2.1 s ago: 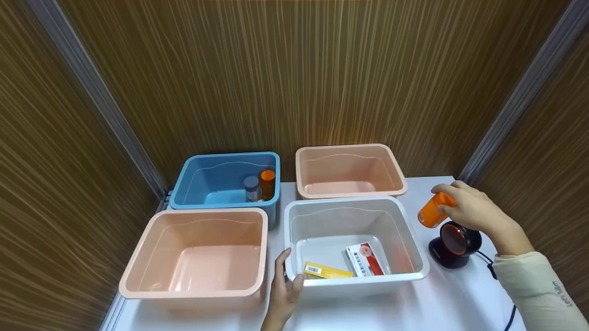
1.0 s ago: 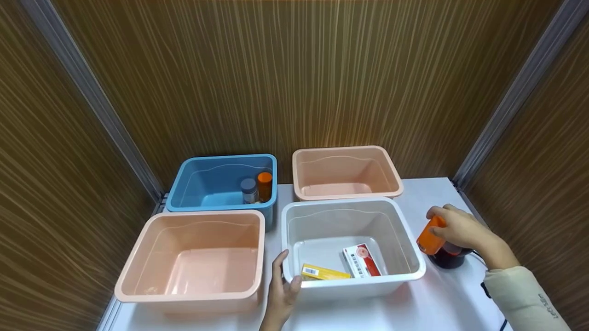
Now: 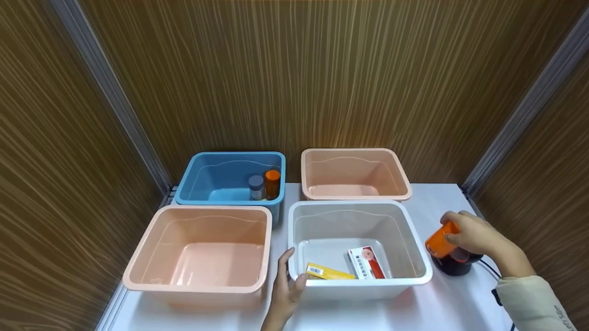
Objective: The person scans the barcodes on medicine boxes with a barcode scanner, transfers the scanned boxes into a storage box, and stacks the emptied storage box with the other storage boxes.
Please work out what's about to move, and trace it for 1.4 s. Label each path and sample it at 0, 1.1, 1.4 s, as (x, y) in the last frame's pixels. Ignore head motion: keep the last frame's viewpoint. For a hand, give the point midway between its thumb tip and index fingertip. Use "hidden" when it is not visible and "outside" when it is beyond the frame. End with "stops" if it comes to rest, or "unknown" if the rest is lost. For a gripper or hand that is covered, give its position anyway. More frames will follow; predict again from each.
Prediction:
orange medicine bottle: (443, 240) (441, 226) (439, 194)
right hand: (446, 231) (447, 217) (442, 180)

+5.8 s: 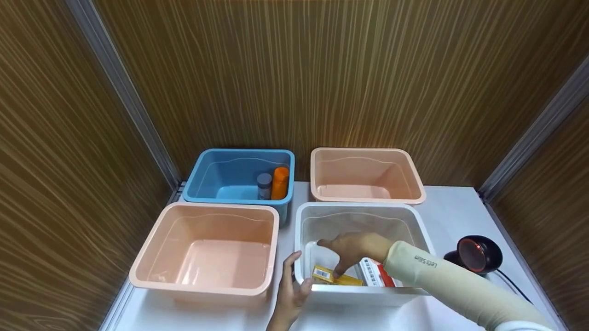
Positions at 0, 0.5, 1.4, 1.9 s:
yellow, white and blue medicine box: (338, 278) (338, 276) (341, 270) (346, 236)
right hand: (330, 259) (335, 265) (343, 261) (354, 225)

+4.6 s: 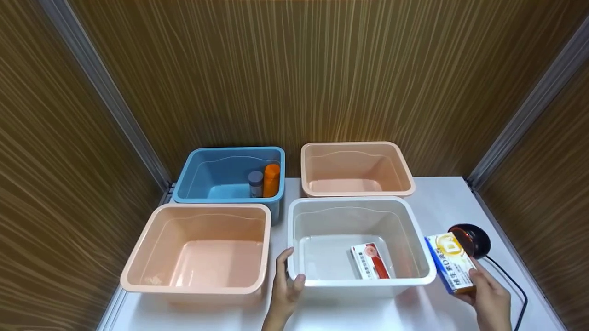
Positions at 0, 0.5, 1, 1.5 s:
yellow, white and blue medicine box: (452, 263) (453, 230) (434, 195) (415, 169)
right hand: (476, 262) (477, 226) (453, 193) (428, 166)

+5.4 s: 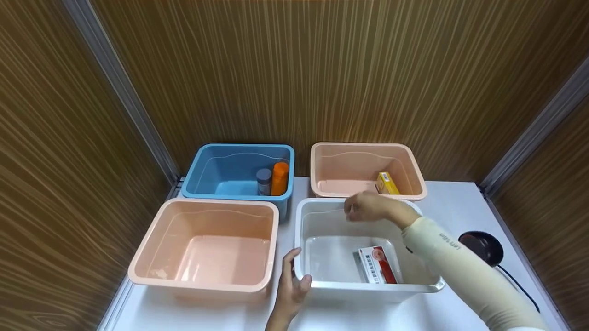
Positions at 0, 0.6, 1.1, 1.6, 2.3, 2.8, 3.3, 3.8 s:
red and white medicine box: (377, 266) (378, 267) (380, 266) (366, 265) (358, 231) (372, 204) (383, 175) (411, 163)
right hand: (352, 214) (363, 251) (370, 250) (364, 248) (364, 221) (377, 190) (390, 161) (434, 140)

